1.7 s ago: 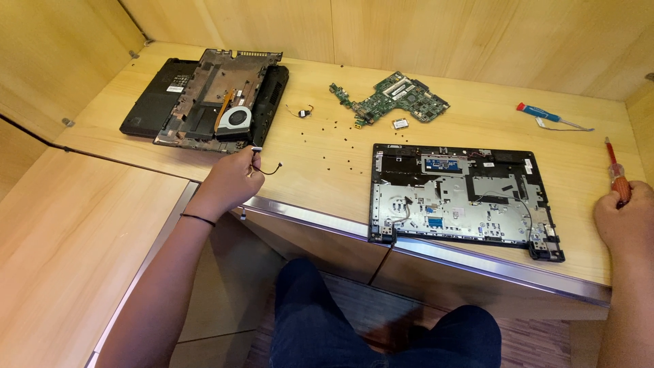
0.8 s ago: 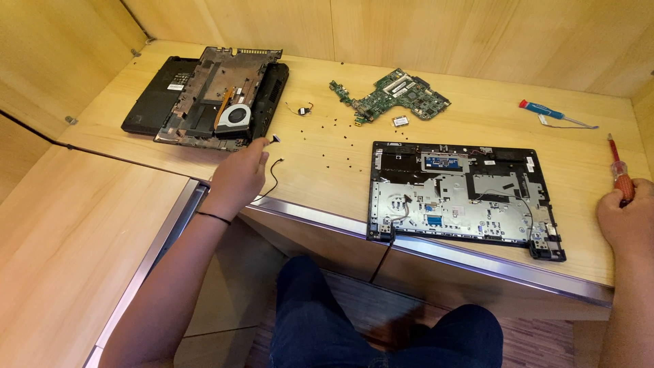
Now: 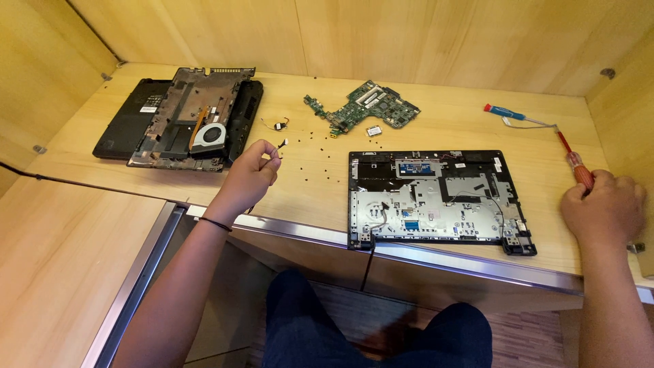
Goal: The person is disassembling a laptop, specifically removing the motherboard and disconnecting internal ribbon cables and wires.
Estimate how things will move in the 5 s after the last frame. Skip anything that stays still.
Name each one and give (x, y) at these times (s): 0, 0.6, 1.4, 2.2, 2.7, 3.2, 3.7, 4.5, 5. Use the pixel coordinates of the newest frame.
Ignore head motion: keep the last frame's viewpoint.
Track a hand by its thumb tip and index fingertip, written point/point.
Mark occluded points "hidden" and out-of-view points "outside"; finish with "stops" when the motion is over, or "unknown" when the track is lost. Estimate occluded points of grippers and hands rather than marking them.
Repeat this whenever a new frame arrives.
red-handled screwdriver: (574, 162) (592, 158) (592, 158) (603, 165) (603, 163) (600, 164) (595, 164) (568, 161) (396, 162)
black cable with connectors: (274, 153) (337, 188) (453, 251) (475, 103) (478, 102) (458, 91) stops
white ribbon cable: (523, 126) (523, 126) (523, 126) (523, 126) (523, 126) (524, 119) (458, 96) (449, 106) (449, 106)
left hand: (276, 163)/(276, 166) (419, 277)/(414, 283) (437, 253)/(431, 255) (472, 103)/(465, 104) (476, 95)/(480, 88) (510, 131)/(515, 130) (435, 105)/(446, 100) (359, 210)/(369, 200) (313, 190)/(322, 183)
right hand: (583, 189)/(594, 182) (411, 290)/(383, 267) (469, 255)/(466, 257) (588, 191)/(588, 192) (589, 192)/(591, 192) (592, 194)/(591, 193) (595, 192)/(591, 186) (576, 173)/(569, 163) (399, 175)/(404, 159)

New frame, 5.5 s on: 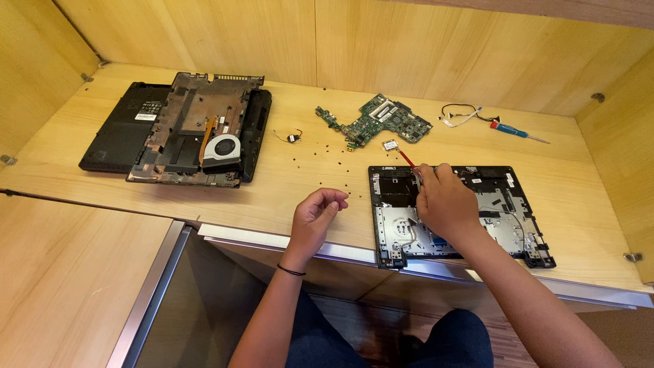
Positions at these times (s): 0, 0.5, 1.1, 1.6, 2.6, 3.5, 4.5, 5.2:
red-handled screwdriver: (417, 172) (408, 173) (392, 207) (377, 196) (371, 164) (343, 166) (327, 171) (323, 168)
bunch of small black screws: (327, 159) (327, 159) (327, 159) (327, 159) (344, 150) (313, 152) (294, 161) (293, 157)
left hand: (338, 202)/(347, 196) (335, 203)/(345, 198) (331, 201)/(340, 196) (322, 198)/(331, 194) (275, 198)/(280, 196) stops
right hand: (424, 191)/(422, 166) (416, 191)/(414, 169) (405, 221)/(394, 203) (389, 208)/(376, 190) (379, 171)/(375, 162) (352, 174)/(348, 161) (336, 179)/(329, 166) (331, 178)/(326, 165)

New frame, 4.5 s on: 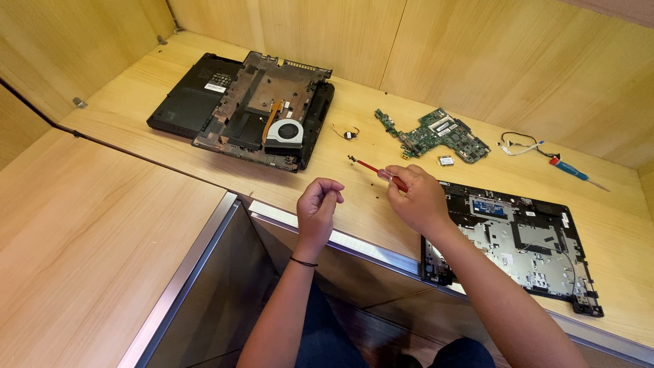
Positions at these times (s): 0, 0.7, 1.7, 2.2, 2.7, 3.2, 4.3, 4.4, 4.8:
red-handled screwdriver: (385, 175) (381, 171) (408, 200) (416, 214) (398, 198) (380, 166) (399, 185) (402, 186) (424, 186)
bunch of small black screws: (352, 158) (350, 154) (376, 183) (382, 197) (365, 183) (350, 152) (366, 159) (366, 158) (351, 148)
left hand: (334, 191)/(341, 190) (334, 190)/(341, 190) (353, 199)/(361, 194) (355, 199)/(362, 192) (347, 197)/(355, 189) (343, 195)/(350, 186) (354, 143)/(366, 139) (353, 141)/(364, 137) (346, 151)/(358, 144)
right hand: (394, 184)/(388, 170) (388, 183)/(383, 169) (423, 215)/(409, 198) (433, 226)/(416, 212) (411, 210)/(395, 197) (388, 179)/(377, 164) (398, 200)/(394, 184) (401, 201)/(397, 186) (424, 201)/(420, 185)

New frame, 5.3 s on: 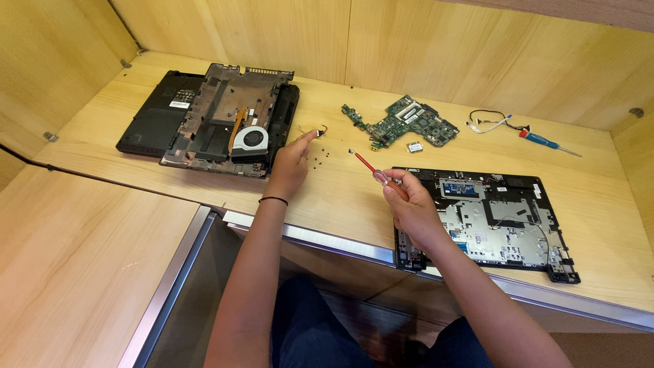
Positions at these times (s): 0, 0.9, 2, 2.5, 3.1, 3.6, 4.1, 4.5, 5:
red-handled screwdriver: (380, 177) (354, 185) (594, 203) (573, 196) (553, 201) stops
left hand: (307, 147)/(315, 132) (326, 151)/(329, 153) (331, 155)/(337, 149) (329, 152)/(331, 148) (335, 155)/(339, 152) (333, 152)/(333, 153) (338, 156)/(333, 160) (339, 156)/(335, 160) (328, 154)/(326, 158)
right hand: (389, 189)/(384, 174) (365, 196)/(358, 179) (606, 218)/(604, 205) (567, 213)/(574, 192) (351, 164)/(348, 157) (335, 150)/(337, 155) (339, 154)/(342, 158) stops

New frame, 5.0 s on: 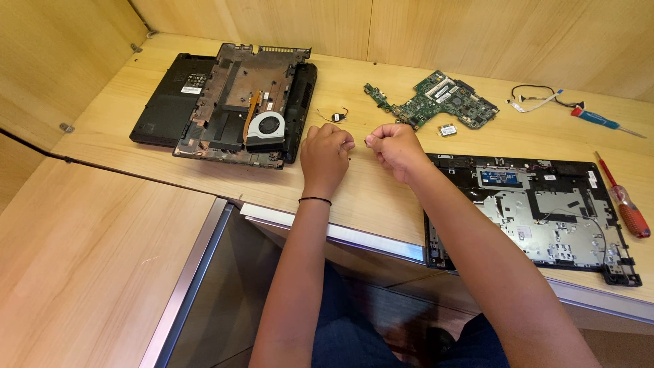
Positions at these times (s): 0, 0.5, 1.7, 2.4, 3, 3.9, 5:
left hand: (352, 142)/(350, 145) (358, 145)/(357, 138) (344, 148)/(344, 150) (359, 151)/(359, 151) (358, 150)/(356, 153) (337, 137)/(333, 141) (336, 144)/(335, 156)
right hand: (368, 140)/(369, 143) (361, 140)/(362, 143) (368, 143)/(369, 145) (362, 149)/(365, 151) (364, 149)/(365, 151) (362, 143)/(361, 144) (641, 204)/(646, 202)

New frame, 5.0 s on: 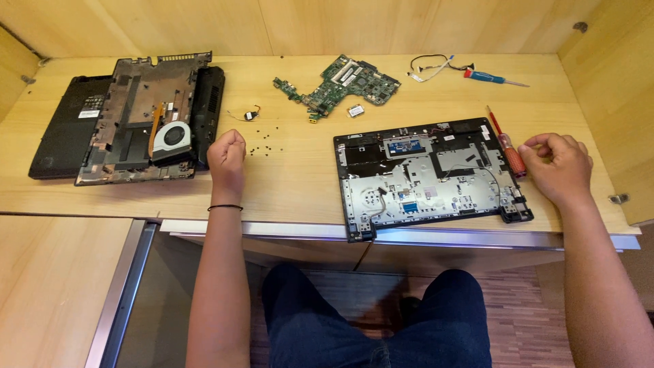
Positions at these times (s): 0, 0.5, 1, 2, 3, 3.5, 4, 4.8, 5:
red-handled screwdriver: (505, 142) (514, 146) (593, 176) (415, 328) (481, 208) (431, 169) (429, 166) (407, 169) (405, 170)
left hand: (238, 146)/(238, 159) (258, 139)/(260, 138) (269, 149)/(268, 144) (374, 314)/(373, 309) (409, 259)/(412, 242) (383, 225)/(381, 203) (381, 225)/(385, 206) (386, 208)/(385, 192) (388, 200)/(389, 188)
right hand: (524, 149)/(527, 147) (523, 156)/(525, 153) (584, 188)/(597, 174) (419, 342)/(407, 322) (486, 200)/(530, 185) (433, 164)/(454, 131) (436, 159)/(456, 125) (405, 168)/(410, 139) (398, 145)/(410, 147)

